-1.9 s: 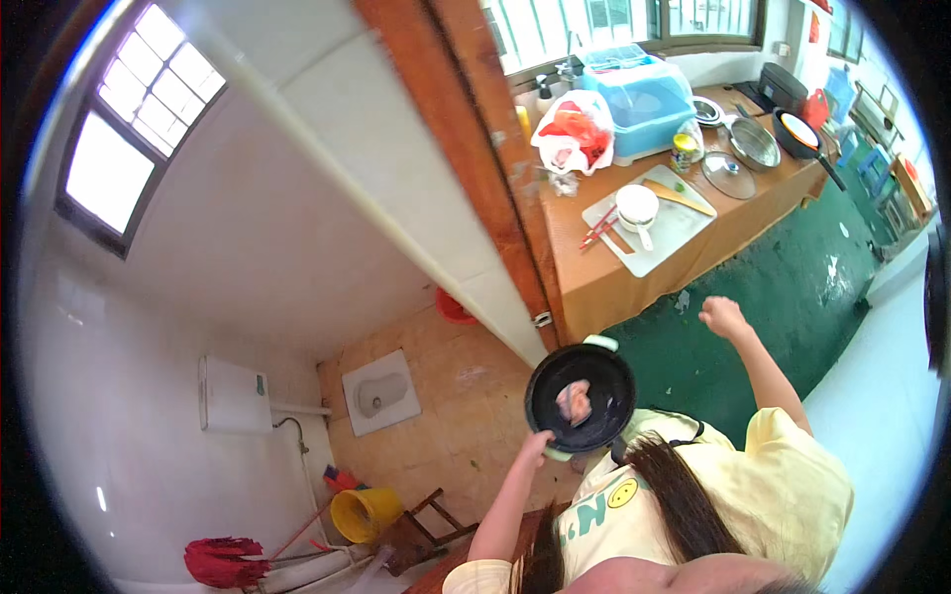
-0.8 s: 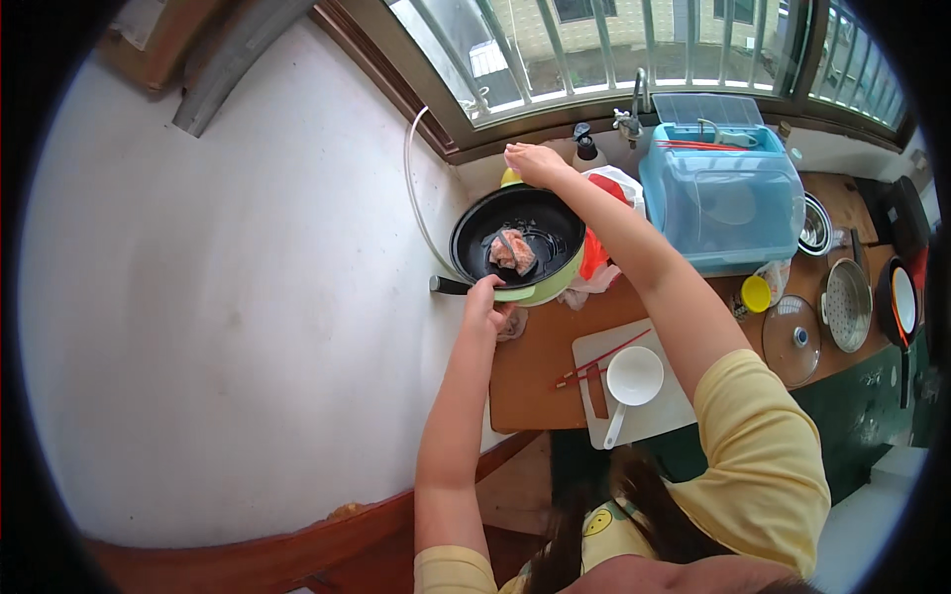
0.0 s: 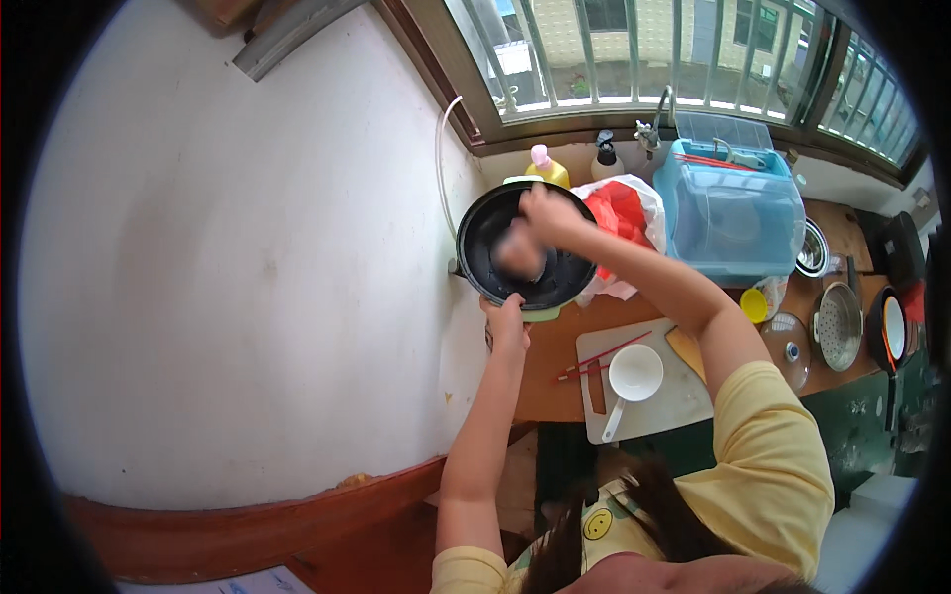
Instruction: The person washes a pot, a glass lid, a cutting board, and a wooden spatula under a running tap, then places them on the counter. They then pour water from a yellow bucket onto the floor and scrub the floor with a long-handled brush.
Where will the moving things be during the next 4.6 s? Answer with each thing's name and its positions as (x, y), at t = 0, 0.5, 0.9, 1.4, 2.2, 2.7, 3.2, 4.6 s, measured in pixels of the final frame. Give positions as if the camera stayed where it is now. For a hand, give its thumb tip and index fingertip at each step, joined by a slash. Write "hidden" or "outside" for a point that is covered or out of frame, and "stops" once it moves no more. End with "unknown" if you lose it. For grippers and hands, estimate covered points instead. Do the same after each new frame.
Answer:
green electric pot with black interior: (526, 248) (570, 381) (533, 501) (436, 517) (336, 482) (309, 480) (311, 486) (320, 486)
pink and gray dishcloth: (520, 249) (598, 379) (550, 502) (435, 547) (305, 495) (303, 497) (296, 496) (318, 505)
left hand: (518, 298)/(499, 287) (545, 441)/(531, 413) (505, 540)/(508, 530) (425, 549)/(411, 533) (341, 518)/(336, 510) (321, 508)/(313, 512) (324, 507)/(320, 515) (328, 505)/(330, 511)
right hand: (525, 226)/(532, 207) (609, 396)/(590, 376) (557, 517)/(551, 510) (445, 556)/(437, 555) (310, 497)/(305, 491) (306, 497)/(303, 495) (297, 495)/(296, 495) (320, 504)/(317, 505)

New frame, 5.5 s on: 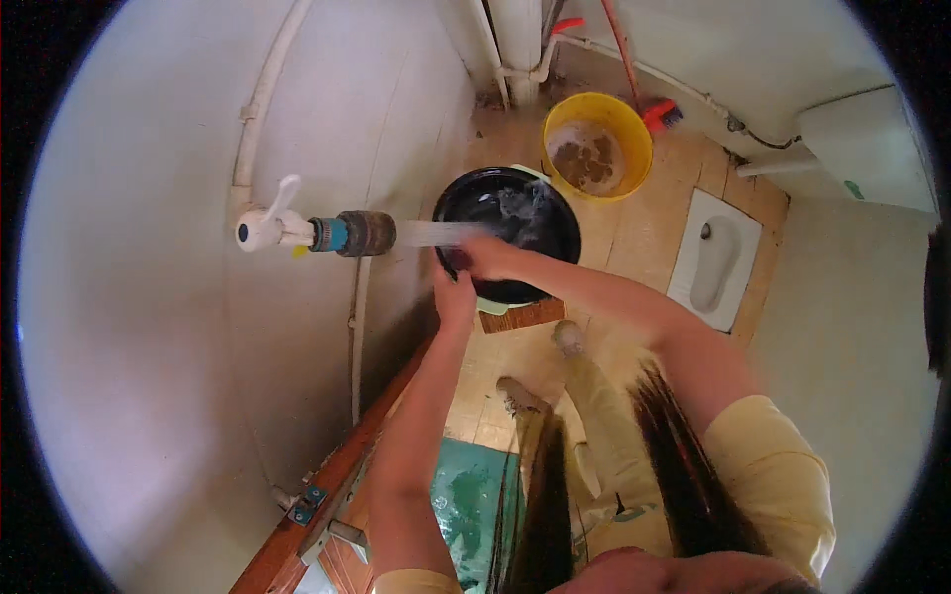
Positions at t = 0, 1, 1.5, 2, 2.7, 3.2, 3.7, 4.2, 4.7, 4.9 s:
green electric pot with black interior: (507, 236) (503, 246) (501, 249) (497, 243) (501, 230) (486, 183) (493, 195) (479, 195) (466, 187) (467, 198)
pink and gray dishcloth: (461, 258) (470, 246) (442, 256) (513, 269) (472, 243) (466, 230) (530, 160) (496, 141) (523, 230) (527, 154)
left hand: (460, 277)/(432, 250) (461, 283)/(451, 273) (456, 283)/(435, 266) (455, 276)/(426, 265) (461, 251)/(439, 238) (452, 211)/(459, 211) (474, 236)/(488, 232) (468, 248)/(479, 237) (469, 247)/(480, 238) (466, 257)/(482, 246)
right hand: (460, 265)/(450, 254) (468, 242)/(462, 230) (436, 252)/(427, 241) (522, 288)/(514, 274) (467, 249)/(466, 244) (475, 254)/(469, 233) (519, 152)/(523, 128) (512, 135)/(512, 115) (515, 228)/(519, 199) (517, 148)/(522, 130)

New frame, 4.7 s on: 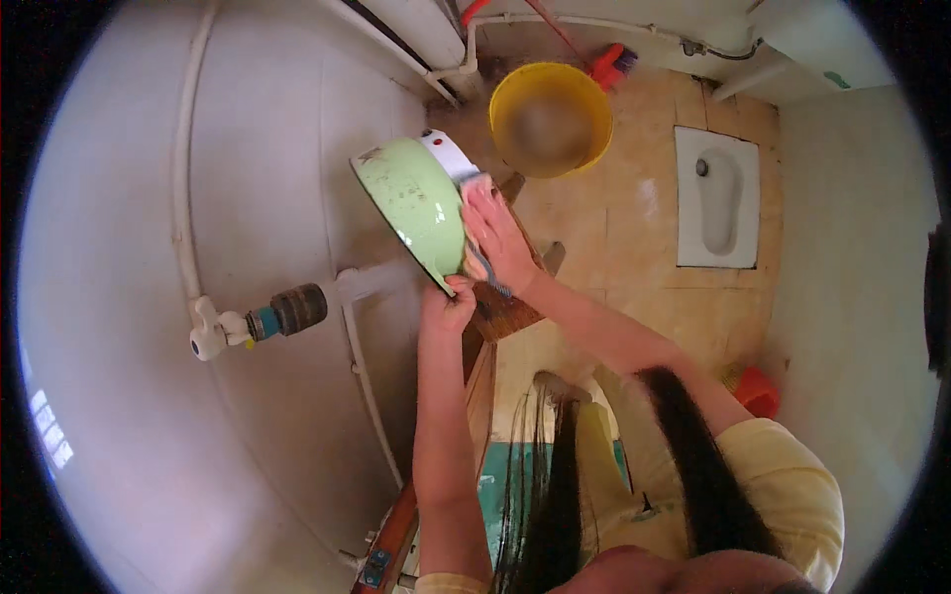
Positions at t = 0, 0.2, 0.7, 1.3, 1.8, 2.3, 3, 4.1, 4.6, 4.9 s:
green electric pot with black interior: (419, 205) (423, 217) (423, 206) (424, 218) (427, 238) (447, 246) (460, 260) (434, 266) stops
pink and gray dishcloth: (478, 238) (459, 156) (522, 207) (366, 223) (488, 171) (476, 284) (478, 199) (417, 182) (389, 264) (407, 193)
left hand: (441, 265)/(449, 252) (439, 276)/(453, 260) (426, 270)/(416, 261) (385, 268)/(391, 227) (379, 269)/(372, 229) (402, 278)/(392, 274) (418, 283)/(395, 280) (377, 274)/(397, 268) (372, 272)/(390, 265) (383, 246)/(407, 246)
right hand: (471, 237)/(463, 207) (445, 154)/(447, 131) (498, 207)/(497, 209) (377, 230)/(362, 218) (493, 170)/(488, 172) (484, 289)/(466, 279) (488, 205)/(485, 186) (430, 190)/(429, 185) (385, 241)/(380, 225) (402, 215)/(406, 197)

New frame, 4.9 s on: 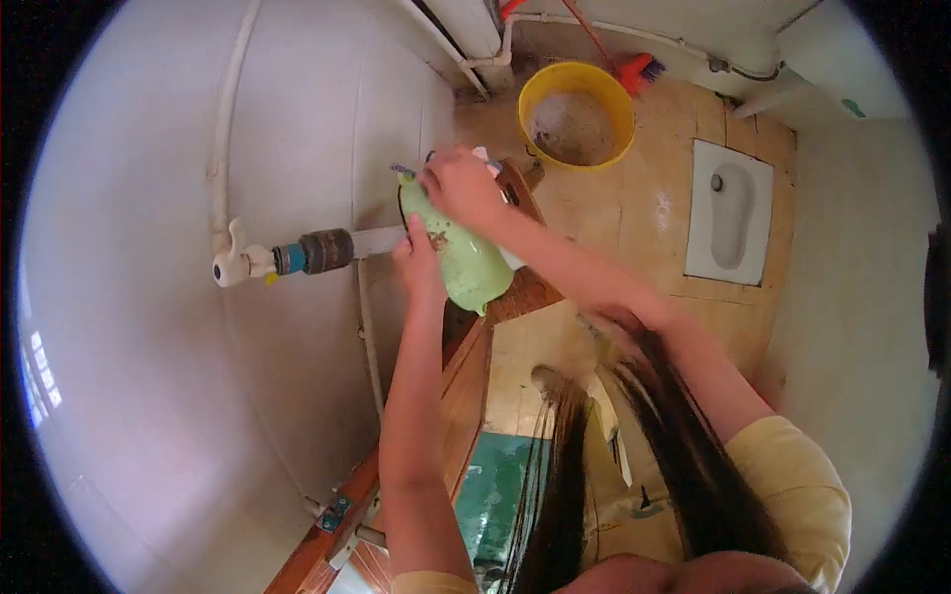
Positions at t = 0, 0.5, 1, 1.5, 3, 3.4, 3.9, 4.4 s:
green electric pot with black interior: (459, 242) (459, 226) (464, 238) (473, 232) (450, 217) (439, 213) (448, 215) (451, 202)
pink and gray dishcloth: (437, 166) (539, 240) (551, 230) hidden (424, 234) (605, 178) hidden hidden
left hand: (409, 214)/(431, 217) (527, 260)/(504, 268) (406, 267)/(380, 244) (420, 250)/(404, 223) (403, 232)/(384, 215) (387, 223)/(372, 201) (389, 243)/(383, 232) (398, 251)/(398, 253)
right hand: (430, 187)/(436, 170) (514, 207)/(517, 203) (521, 206)/(534, 205) (456, 201)/(456, 185) (409, 234)/(405, 226) (599, 181)/(599, 188) (526, 237)/(505, 203) (510, 247)/(506, 239)

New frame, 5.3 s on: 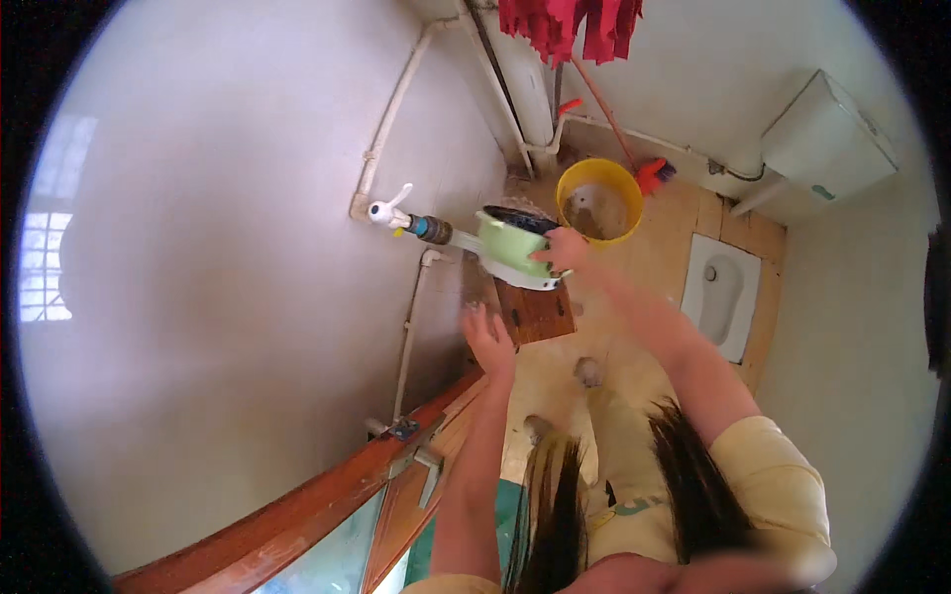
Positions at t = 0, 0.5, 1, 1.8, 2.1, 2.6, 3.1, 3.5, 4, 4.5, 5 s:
green electric pot with black interior: (520, 248) (627, 217) (641, 221) (664, 270) (670, 338) (609, 558) outside outside hidden (841, 558) (837, 554)
pink and gray dishcloth: (557, 269) (672, 278) (678, 290) (676, 309) (651, 361) (578, 543) outside outside outside hidden hidden
left hand: (493, 316)/(480, 304) (488, 399)/(489, 391) (531, 317)/(534, 313) (569, 194)/(573, 197) (619, 128)/(621, 131) (728, 383)/(727, 384) (744, 447)/(743, 445) (783, 536)/(781, 534) (809, 550)/(818, 542) (802, 536)/(807, 526) (814, 554)/(818, 547)
right hand: (534, 258)/(550, 254) (686, 239)/(683, 266) (694, 255)/(687, 277) (672, 280)/(677, 300) (672, 343)/(665, 361) (574, 564)/(572, 553) outside outside outside (825, 565)/(823, 569) outside

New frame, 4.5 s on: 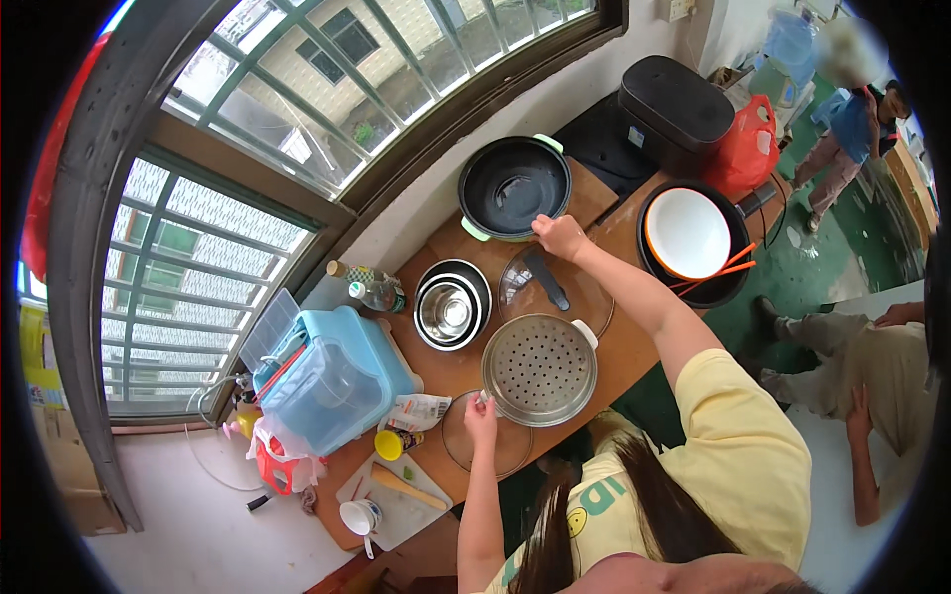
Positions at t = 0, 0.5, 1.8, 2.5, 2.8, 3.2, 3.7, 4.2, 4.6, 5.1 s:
green electric pot with black interior: (514, 189) (512, 212) (512, 212) (512, 212) (512, 212) (512, 212) (512, 212) (512, 212) hidden hidden
pink and gray dishcloth: hidden hidden (675, 380) (610, 370) (526, 421) (454, 540) (389, 589) (380, 583) (353, 586) (334, 578)
perforated metal steamer basket: (539, 368) (536, 368) (505, 187) (505, 187) (505, 187) (505, 187) (505, 187) (505, 187) hidden hidden
glass lid with round knob: (489, 435) (489, 435) (489, 435) (486, 430) (472, 473) (446, 576) outside outside outside outside
left hand: (492, 398)/(481, 392) (485, 389)/(476, 384) (544, 303)/(543, 280) (491, 427)/(480, 417) (460, 476)/(456, 466) (440, 575)/(437, 563) outside outside outside outside
right hand: (535, 238)/(543, 230) (605, 274)/(606, 265) (671, 378)/(673, 372) (601, 364)/(597, 357) (516, 421)/(514, 409) (450, 548)/(443, 537) outside/(385, 589) (374, 583)/(376, 583) (344, 584)/(346, 585) (328, 578)/(330, 576)

